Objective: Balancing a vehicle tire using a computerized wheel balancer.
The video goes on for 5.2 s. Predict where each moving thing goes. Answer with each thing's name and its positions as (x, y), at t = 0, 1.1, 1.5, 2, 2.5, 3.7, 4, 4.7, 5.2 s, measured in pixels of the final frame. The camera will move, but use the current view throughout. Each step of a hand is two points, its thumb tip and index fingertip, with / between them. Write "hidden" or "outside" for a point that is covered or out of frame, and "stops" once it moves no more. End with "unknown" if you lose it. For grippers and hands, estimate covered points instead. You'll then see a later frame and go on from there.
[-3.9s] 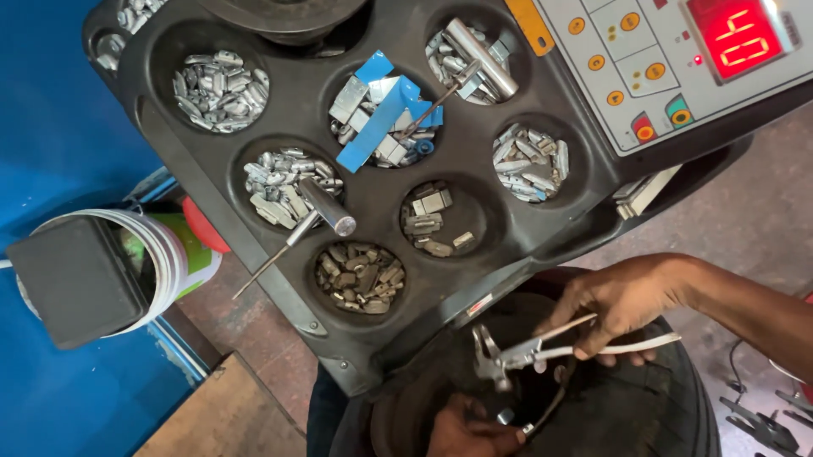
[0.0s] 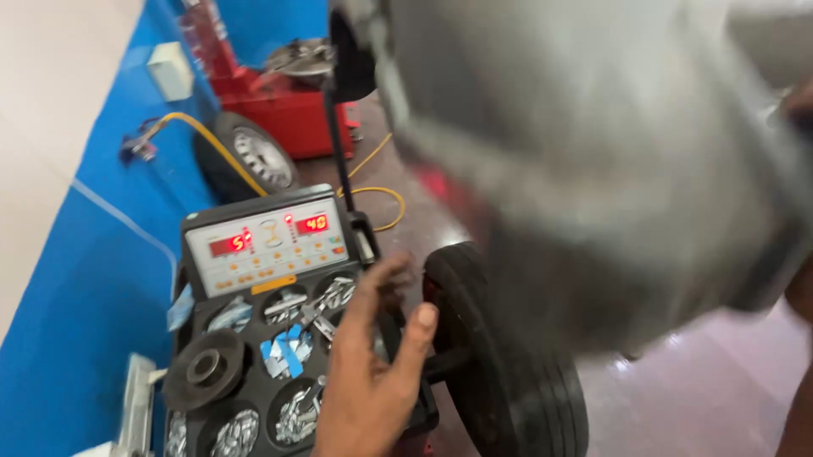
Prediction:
dark gray balancer hood: hidden (601, 339) (613, 367) (603, 374) (568, 330) (599, 338) (621, 344) (641, 332) (624, 324)
left hand: (431, 320)/(408, 278) (567, 453)/(552, 357) outside/(560, 399) outside/(570, 412) outside/(570, 438) outside/(537, 417) outside/(542, 425) outside/(550, 431) outside/(542, 433)

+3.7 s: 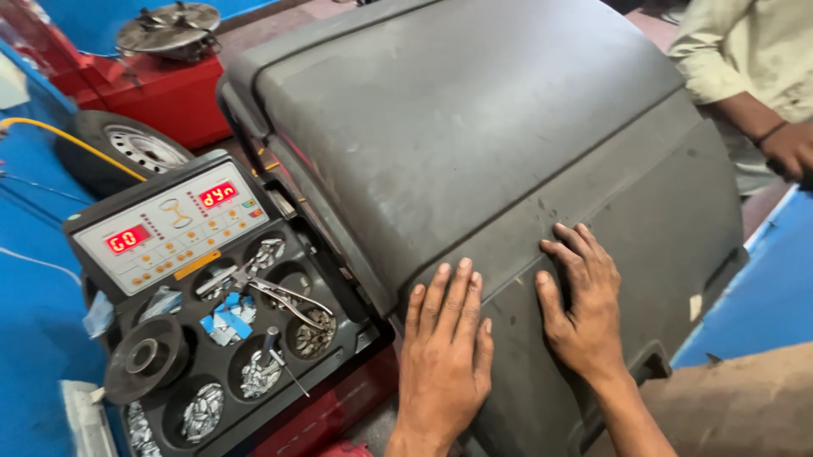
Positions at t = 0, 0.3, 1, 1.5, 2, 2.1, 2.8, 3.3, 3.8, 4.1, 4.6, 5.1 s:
dark gray balancer hood: (508, 197) (526, 197) (538, 182) (526, 182) (530, 183) (529, 182) (529, 186) stops
left hand: (485, 323)/(473, 276) (489, 328)/(479, 283) (501, 333)/(487, 286) (495, 337)/(483, 293) stops

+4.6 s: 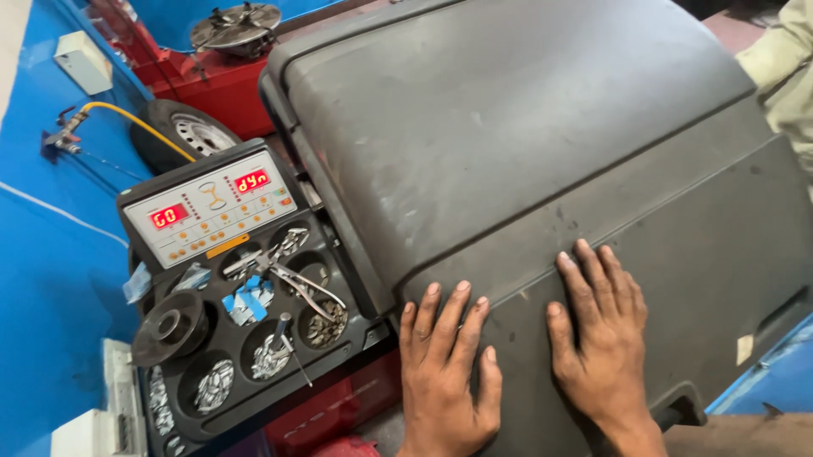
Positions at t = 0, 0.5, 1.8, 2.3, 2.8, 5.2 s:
dark gray balancer hood: (546, 197) (545, 195) (556, 196) (554, 196) (514, 191) (384, 5)
left hand: (490, 355)/(483, 300) (489, 354)/(483, 299) (494, 353)/(486, 298) (495, 352)/(486, 296) (523, 408)/(489, 356) (519, 258)/(471, 266)
right hand: (555, 302)/(565, 257) (557, 305)/(569, 257) (584, 350)/(593, 306) (610, 386)/(633, 348) (655, 412)/(690, 376) (462, 208)/(458, 183)

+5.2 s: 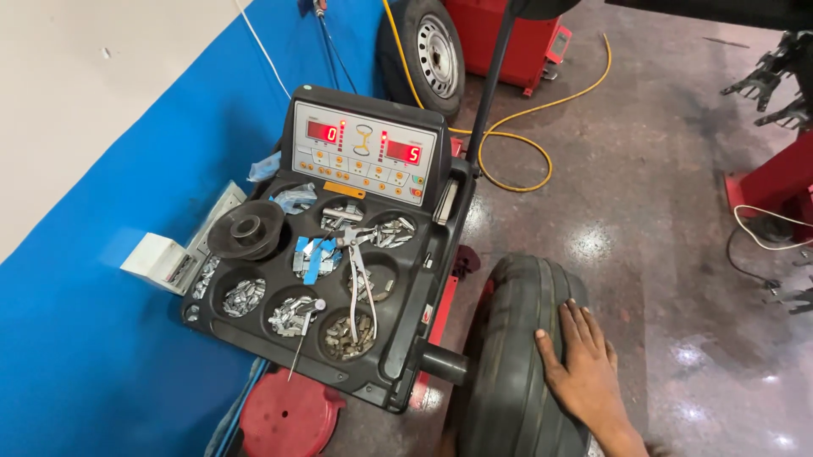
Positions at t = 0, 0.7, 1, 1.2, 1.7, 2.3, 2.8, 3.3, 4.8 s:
metal wheel weight pliers: (356, 258) (356, 258) (356, 258) (356, 258) (356, 258) (387, 281) (440, 320) (379, 276) (430, 311)
black tire on steel rim: (527, 362) (538, 367) (534, 369) (532, 370) (519, 365) (524, 389) stops
left hand: outside/(486, 406) (526, 417)/(473, 379) (528, 405)/(473, 376) (526, 399)/(472, 373) (373, 376)/(374, 357) (215, 224)/(224, 219) (248, 230)/(255, 224) (243, 222)/(249, 222) (402, 316)/(408, 311)
right hand: (539, 338)/(565, 304) (540, 372)/(572, 333) (541, 362)/(573, 325) (538, 358)/(571, 322) (454, 357)/(471, 323) (391, 358)/(416, 310) (448, 389)/(468, 366) (374, 357)/(380, 344) (415, 385)/(434, 350)

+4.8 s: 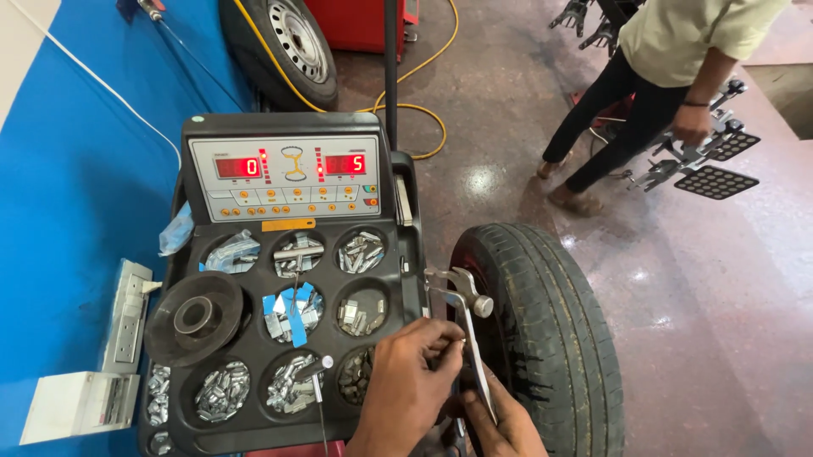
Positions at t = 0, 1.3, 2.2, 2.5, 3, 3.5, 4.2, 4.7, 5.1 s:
metal wheel weight pliers: (466, 324) (435, 347) (427, 361) (422, 378) (542, 383) (541, 308) (540, 300) (571, 312) (728, 357)
black tire on steel rim: (536, 343) (536, 343) (536, 343) (536, 343) (545, 369) (532, 349) (532, 339) (547, 353) (479, 318)
small silver clip-on wheel weight: (460, 343) hidden hidden hidden (420, 403) (445, 434) (467, 424) (466, 410) (534, 363)
left hand: (460, 346)/(461, 336) (433, 365)/(444, 381) (415, 383)/(427, 394) (415, 392)/(429, 392) (424, 402)/(432, 401) (445, 436)/(446, 430) (470, 426)/(469, 419) (466, 413)/(467, 409) (536, 371)/(535, 364)
right hand: (468, 396)/(466, 353) (441, 433)/(418, 420) outside/(422, 450) outside (541, 441)/(558, 410) (560, 360)/(577, 327) (560, 350)/(577, 319) (581, 354)/(593, 341) (690, 383)/(709, 368)

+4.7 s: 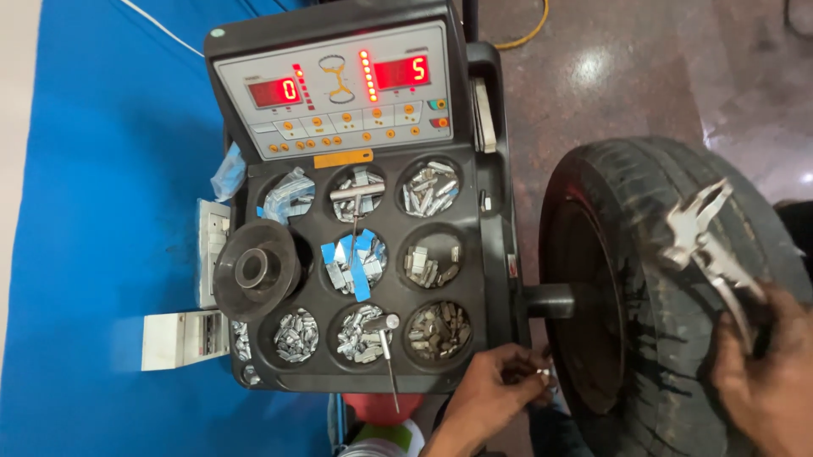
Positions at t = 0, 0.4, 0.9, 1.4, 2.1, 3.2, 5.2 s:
metal wheel weight pliers: (722, 264) outside outside (785, 295) (671, 313) (653, 318) hidden
black tire on steel rim: (667, 298) (575, 247) (575, 247) (575, 247) (575, 247) (575, 247) (563, 226)
small silver clip-on wheel weight: (544, 373) (647, 349) outside (791, 212) (779, 204) (789, 201) hidden
left hand: (544, 378)/(546, 370) (650, 362)/(649, 350) outside (794, 200)/(782, 211) (793, 201)/(767, 199) (801, 198)/(774, 187) (711, 168)/(706, 134)
right hand: (726, 321)/(752, 304) outside outside outside (702, 377)/(684, 346) (684, 409)/(669, 388) unknown

